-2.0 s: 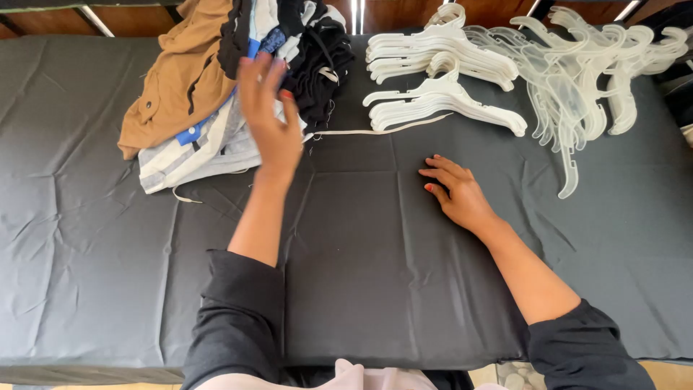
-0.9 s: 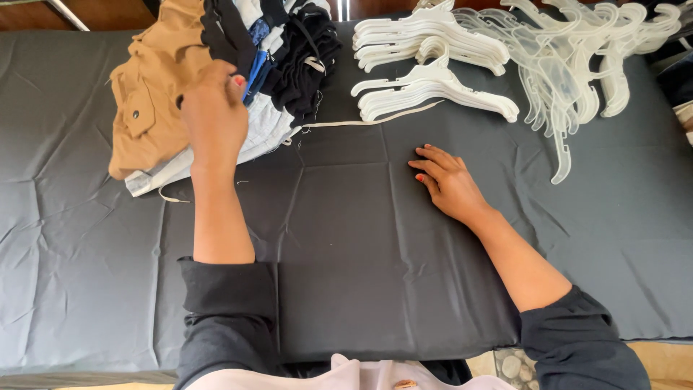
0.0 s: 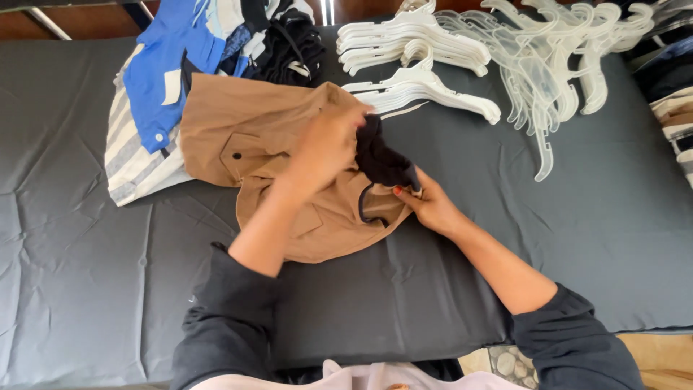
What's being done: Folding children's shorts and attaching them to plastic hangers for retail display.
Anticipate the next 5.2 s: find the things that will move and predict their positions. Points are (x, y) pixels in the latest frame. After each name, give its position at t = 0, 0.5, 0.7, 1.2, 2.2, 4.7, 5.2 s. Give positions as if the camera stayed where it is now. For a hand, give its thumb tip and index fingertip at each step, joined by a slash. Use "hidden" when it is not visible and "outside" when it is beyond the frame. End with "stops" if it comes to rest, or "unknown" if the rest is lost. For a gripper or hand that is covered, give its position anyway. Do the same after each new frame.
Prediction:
tan children's shorts with black waistband: (292, 163) (307, 166) (367, 146) (427, 216) (414, 223) stops
left hand: (351, 135)/(375, 115) (324, 93)/(316, 91) (280, 69)/(281, 70) (262, 134)/(269, 139) (355, 229)/(365, 199) unknown
right hand: (390, 189)/(388, 164) (405, 189)/(402, 166) (479, 138)/(488, 127) (686, 108)/outside (463, 199)/(454, 175) (459, 201)/(454, 180) (461, 201)/(455, 181)

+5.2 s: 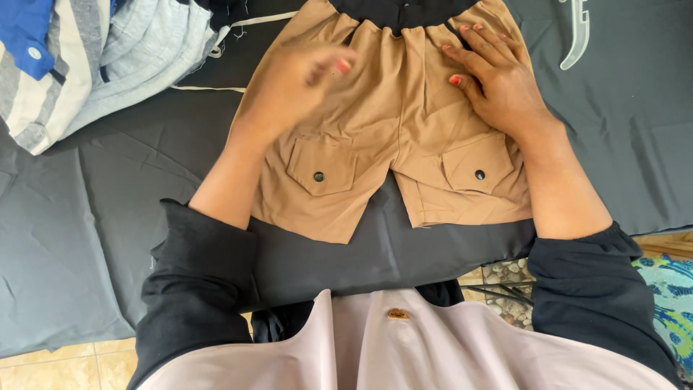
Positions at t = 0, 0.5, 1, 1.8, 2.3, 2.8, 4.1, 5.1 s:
tan children's shorts with black waistband: (394, 116) (394, 116) (394, 116) (394, 116) (394, 116) (394, 116) (394, 116) (433, 120)
left hand: (341, 70)/(356, 62) (286, 32)/(309, 30) (222, 11)/(235, 1) (293, 41)/(298, 31) (263, 9)/(263, 13) outside/(228, 6) (392, 199)/(404, 146) (464, 230)/(478, 217)
right hand: (454, 73)/(447, 45) (453, 74)/(445, 46) (454, 74)/(446, 47) (454, 73)/(446, 47) (454, 73)/(448, 46) (456, 73)/(448, 45) (516, 119)/(534, 90) (591, 52)/(579, 27)

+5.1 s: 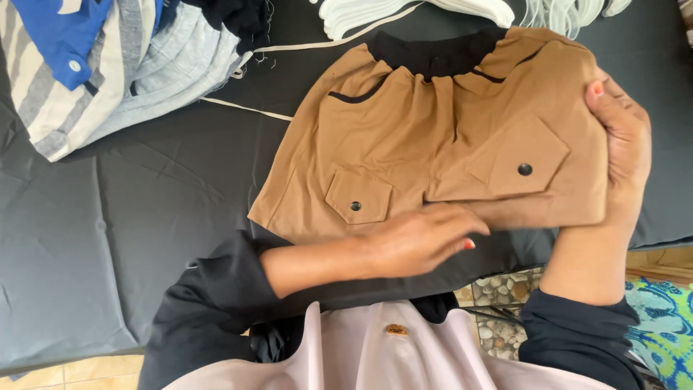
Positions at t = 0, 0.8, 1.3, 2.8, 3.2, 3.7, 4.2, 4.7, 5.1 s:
tan children's shorts with black waistband: (444, 135) (349, 146) (350, 139) (369, 134) (369, 134) (369, 134) (374, 130) (382, 120) (465, 149)
left hand: (468, 239)/(481, 227) (307, 139)/(314, 105) (309, 131)/(316, 104) (240, 84)/(255, 36) (237, 69)/(245, 55) (401, 302)/(424, 259) (397, 189)/(408, 171) (388, 199)/(396, 202) (419, 249)/(414, 231)
right hand: (585, 85)/(574, 64) (352, 138)/(341, 90) (369, 129)/(367, 81) (391, 114)/(379, 80) (391, 114)/(379, 81) (390, 115)/(378, 83) (421, 83)/(451, 70) (457, 57)/(469, 70) (531, 47)/(524, 44)

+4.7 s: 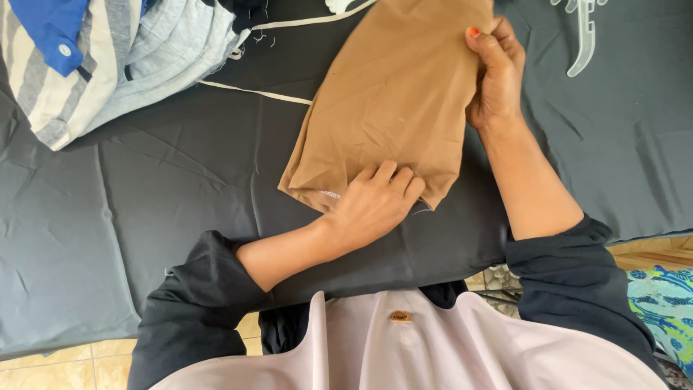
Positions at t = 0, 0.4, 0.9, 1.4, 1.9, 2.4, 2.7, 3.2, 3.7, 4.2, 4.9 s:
tan children's shorts with black waistband: (390, 103) (481, 136) (473, 153) (439, 130) (439, 130) (439, 130) (439, 130) (443, 127) (428, 130) (379, 111) (391, 123)
left hand: (396, 187)/(404, 189) (429, 241)/(423, 222) (408, 228)/(434, 187) (390, 223)/(411, 176) (392, 224)/(413, 177) (463, 251)/(484, 187) (416, 327)/(451, 299) (449, 170)/(440, 131) (382, 97)/(380, 66) (279, 53)/(264, 18) (265, 125)/(284, 141)
right hand: (472, 33)/(485, 47) (559, 20)/(550, 16) (503, 49)/(500, 33) (500, 31)/outside (430, 59)/(442, 10) (457, 54)/(486, 4) (468, 45)/(492, 38) (498, 12)/(500, 36) (443, 79)/(435, 73) (447, 90)/(442, 75) (477, 107)/(434, 79)

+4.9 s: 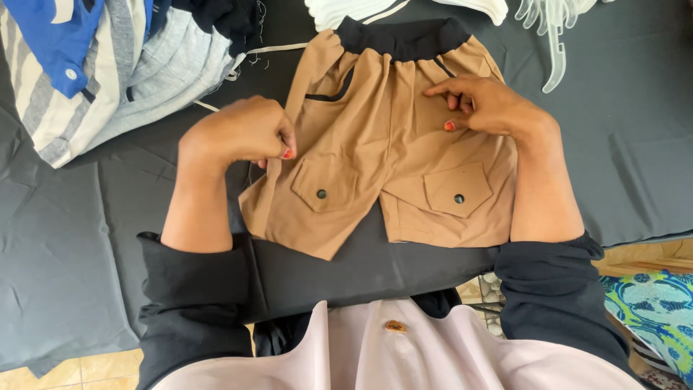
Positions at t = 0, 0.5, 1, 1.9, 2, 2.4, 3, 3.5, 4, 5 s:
tan children's shorts with black waistband: (388, 141) (389, 140) (391, 140) (398, 143) (397, 143) (396, 145) (396, 145) (396, 145) (397, 153) (393, 168)
translucent plastic hanger: (557, 37) (557, 37) (557, 37) (557, 37) (557, 37) outside outside outside hidden hidden
left hand: (269, 146)/(286, 160) (340, 65)/(349, 21) (331, 60)/(350, 39) (336, 75)/(349, 60) (337, 76)/(348, 60) (337, 78)/(348, 60) (334, 78)/(349, 60) (333, 78)/(350, 59) (339, 83)/(374, 75) (372, 101)/(385, 108)
right hand: (469, 123)/(427, 99) (449, 126)/(426, 98) (440, 122)/(430, 99) (560, 24)/outside (552, 32)/(587, 11) (571, 41)/(596, 5) outside outside outside (510, 12)/outside

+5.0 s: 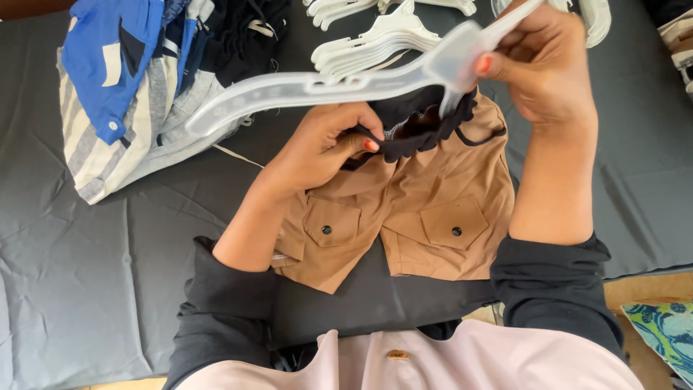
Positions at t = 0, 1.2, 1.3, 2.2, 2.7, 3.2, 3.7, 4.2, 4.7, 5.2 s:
tan children's shorts with black waistband: (390, 195) (384, 193) (383, 193) (389, 184) (386, 183) (388, 192) (386, 191) (386, 188) (382, 167) (380, 151)
translucent plastic hanger: (455, 60) (448, 69) (442, 66) (476, 84) (466, 88) (413, 126) (396, 126) (405, 101) (385, 49) (363, 25)
left hand: (368, 138)/(378, 143) (344, 104)/(342, 110) (340, 99)/(337, 108) (278, 137)/(256, 140) (267, 152)/(259, 144) (318, 128)/(289, 135) (358, 127)/(310, 129) (356, 141)/(339, 78) (288, 106)/(303, 78) (284, 89)/(302, 61)
right hand: (475, 67)/(484, 44) (461, 97)/(460, 71) (458, 89)/(455, 72) (520, 88)/(524, 72) (518, 90)/(524, 73) (469, 114)/(467, 111) (425, 122)/(414, 107) (422, 82)/(437, 72) (515, 49)/(507, 19) (514, 21)/(532, 20)

